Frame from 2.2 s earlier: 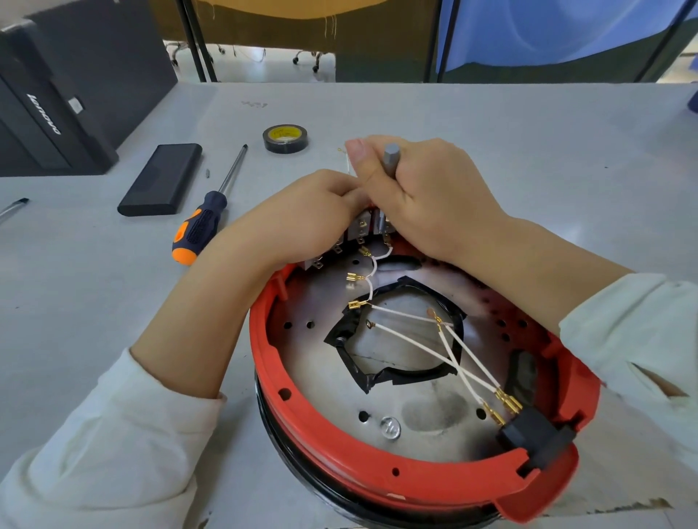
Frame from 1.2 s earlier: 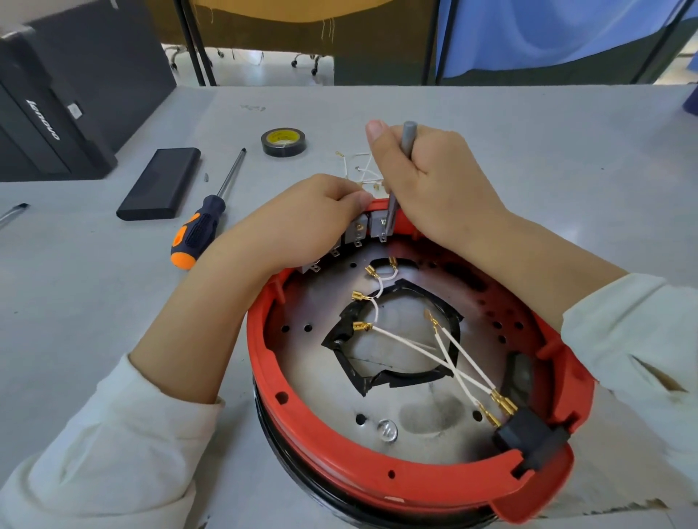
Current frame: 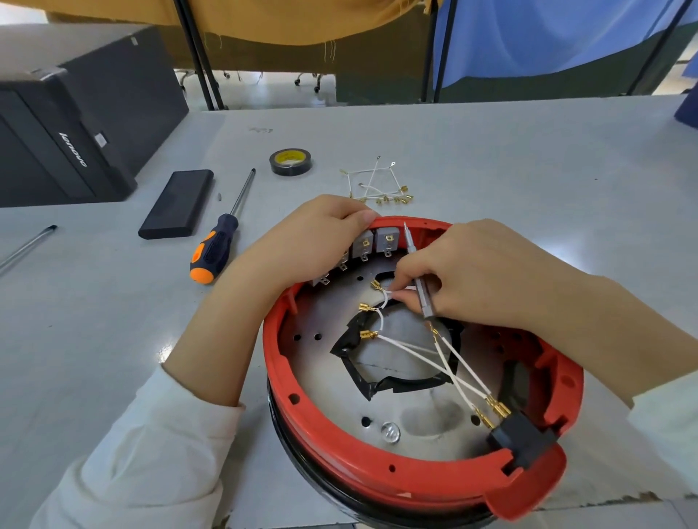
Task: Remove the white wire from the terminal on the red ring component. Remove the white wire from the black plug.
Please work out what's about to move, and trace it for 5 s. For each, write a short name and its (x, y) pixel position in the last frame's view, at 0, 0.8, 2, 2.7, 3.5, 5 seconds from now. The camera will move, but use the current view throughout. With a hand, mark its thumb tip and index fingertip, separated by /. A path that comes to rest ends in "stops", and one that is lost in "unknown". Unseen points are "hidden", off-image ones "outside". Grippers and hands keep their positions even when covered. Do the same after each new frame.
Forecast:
round appliance base with red ring: (422, 362) (414, 351) (407, 354) (384, 309) (374, 325) (394, 317)
slim gray precision screwdriver: (419, 277) (451, 150) (452, 190) (456, 200) (462, 212) (443, 167)
white jumper wire with several brass connectors: (381, 302) (402, 155) (394, 186) (397, 191) (397, 191) hidden
left hand: (371, 207)/(375, 229) (363, 217)/(381, 223) (356, 212)/(374, 218) (337, 210)/(319, 182) (270, 235)/(285, 218) (383, 210)/(398, 203)
right hand: (391, 292)/(392, 289) (429, 162)/(435, 172) (412, 191)/(420, 205) (458, 220)/(445, 203) (448, 236)/(429, 206) (395, 145)/(433, 173)

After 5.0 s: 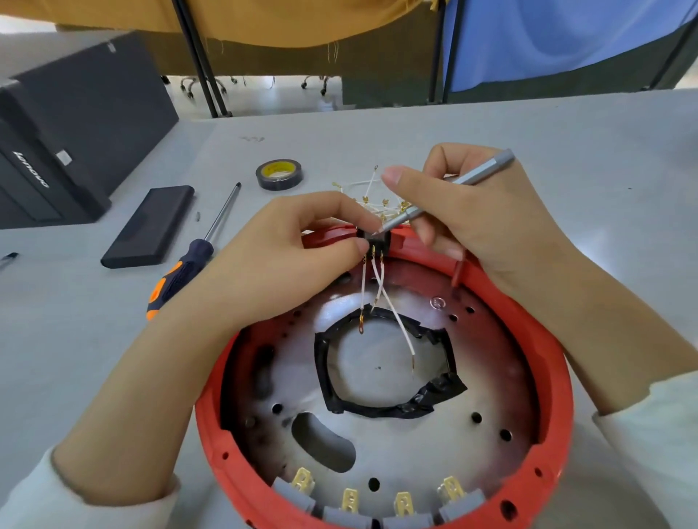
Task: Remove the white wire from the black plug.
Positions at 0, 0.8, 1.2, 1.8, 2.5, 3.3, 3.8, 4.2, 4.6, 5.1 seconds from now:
slim gray precision screwdriver: (445, 191) (436, 185) (434, 197) (421, 202) (422, 203) (417, 188) (409, 184) (422, 187) (428, 203) (420, 200)
left hand: (370, 243)/(388, 235) (378, 233)/(380, 238) (358, 242)/(369, 209) (367, 244)/(371, 213) (357, 240)/(369, 215) stops
right hand: (383, 164)/(431, 199) (377, 166)/(422, 192) (374, 192)/(413, 211) (375, 192)/(405, 207) (369, 205)/(406, 215) (384, 200)/(410, 201) (383, 200)/(402, 195) (359, 181)/(402, 200) (386, 201)/(417, 218) (370, 197)/(406, 216)

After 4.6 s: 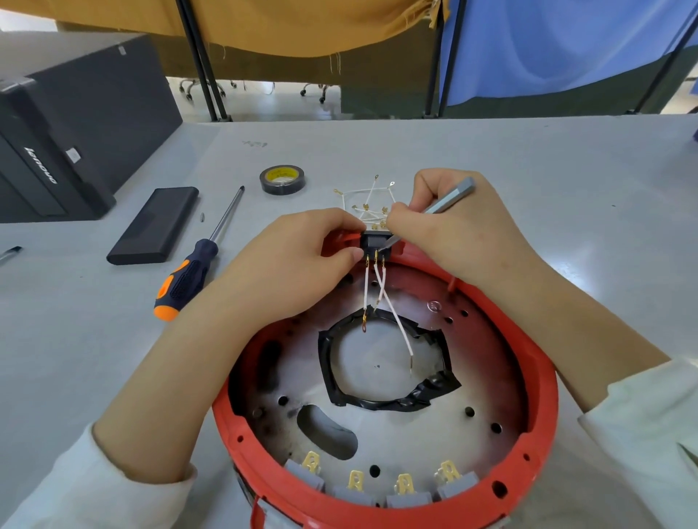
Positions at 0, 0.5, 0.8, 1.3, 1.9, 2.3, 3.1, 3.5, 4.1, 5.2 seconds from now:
slim gray precision screwdriver: (429, 212) (421, 208) (417, 207) (412, 207) (400, 189) (389, 191) (412, 200) (411, 195) (387, 192) (418, 205)
right hand: (389, 208)/(419, 225) (374, 204)/(408, 223) (374, 198)/(409, 219) (366, 202)/(405, 222) (369, 179)/(402, 203) (372, 192)/(388, 208) (378, 177)/(399, 216) (381, 180)/(400, 215) (373, 200)/(386, 215) (382, 200)/(403, 230)

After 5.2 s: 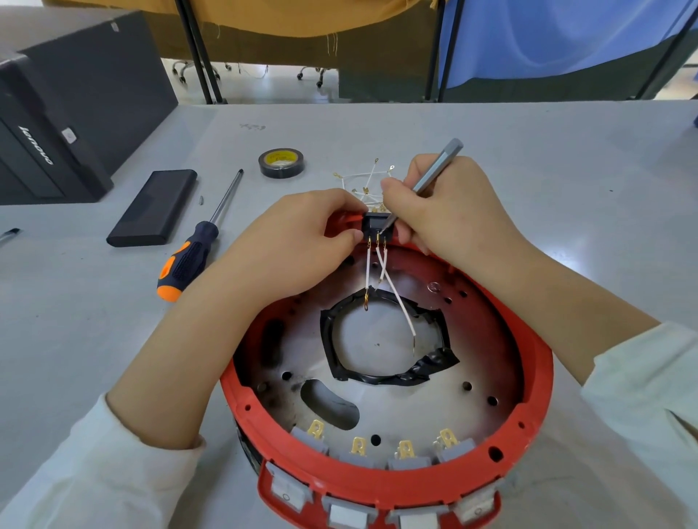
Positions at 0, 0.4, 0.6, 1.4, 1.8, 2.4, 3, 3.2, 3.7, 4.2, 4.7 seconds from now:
round appliance base with red ring: (386, 358) (387, 358) (388, 358) (386, 357) (388, 358) (387, 358) (376, 356) (378, 355) (390, 355) (387, 356) (378, 371)
slim gray precision screwdriver: (420, 185) (415, 182) (415, 182) (414, 182) (392, 284) (401, 281) (440, 299) (449, 278) (441, 165) (425, 167) (423, 200)
long white wire with ring terminal: (398, 294) (398, 294) (398, 294) (398, 294) (398, 294) (373, 305) (407, 327) (396, 318) (402, 184) (395, 187) (390, 188)
left hand: (360, 224)/(372, 203) (359, 225)/(371, 204) (360, 223)/(372, 204) (351, 222)/(372, 205) (352, 225)/(370, 204) (352, 223)/(371, 204) (337, 218)/(369, 203) (337, 216)/(369, 202) (337, 215)/(368, 197) (337, 215)/(371, 201) (335, 225)/(361, 218)
right hand: (384, 181)/(404, 211) (373, 175)/(396, 218) (374, 168)/(395, 218) (355, 170)/(355, 194) (336, 312)/(388, 289) (364, 308)/(386, 286) (411, 313)/(429, 313) (394, 305)/(434, 290) (412, 178)/(427, 171) (402, 169)/(414, 172) (378, 158)/(364, 226)

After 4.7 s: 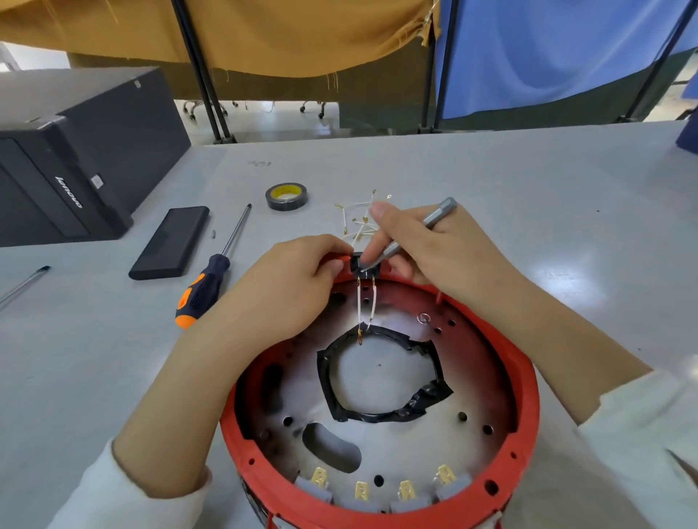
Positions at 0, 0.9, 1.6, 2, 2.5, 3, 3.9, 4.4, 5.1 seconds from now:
slim gray precision screwdriver: (412, 232) (415, 235) (410, 237) (380, 225) (392, 223) (390, 220) (383, 224) (389, 216) (391, 220)
left hand: (336, 255)/(359, 247) (348, 261)/(365, 247) stops
right hand: (370, 197)/(361, 256) (377, 222)/(406, 244) (370, 233)/(399, 248) (355, 228)/(386, 238) (364, 213)/(397, 233) (363, 219)/(394, 228) (358, 219)/(386, 235) (363, 216)/(393, 227) (363, 213)/(393, 232)

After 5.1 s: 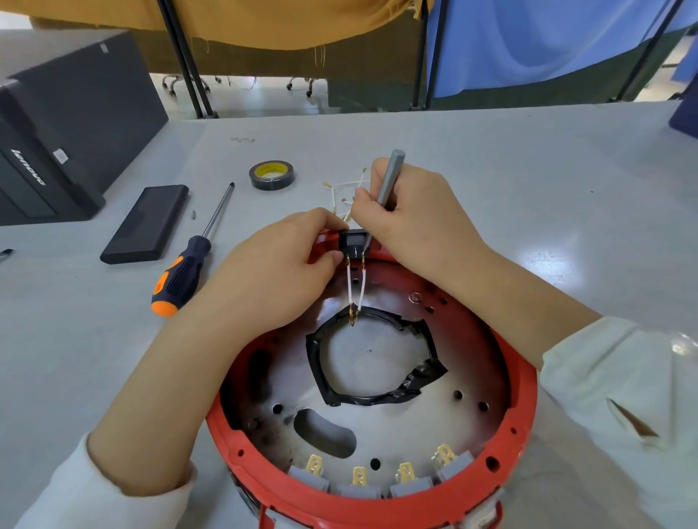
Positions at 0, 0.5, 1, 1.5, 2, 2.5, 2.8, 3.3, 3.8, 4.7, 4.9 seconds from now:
slim gray precision screwdriver: (383, 197) (430, 212) (418, 225) (415, 222) (411, 215) (404, 214) (399, 219) (400, 217) (412, 268) (374, 295) (408, 272)
short white wire with ring terminal: (363, 285) (363, 285) (363, 285) (363, 285) (363, 285) (363, 285) (363, 285) (363, 285) (363, 285) (360, 314) (371, 298)
right hand: (353, 190)/(385, 210) (408, 187)/(436, 204) (404, 210)/(429, 219) (406, 211)/(427, 217) (392, 205)/(411, 215) (390, 183)/(400, 224) (377, 188)/(396, 226) (365, 192)/(396, 221) (345, 262)/(376, 275) (356, 307)/(366, 304) (377, 295)/(386, 293)

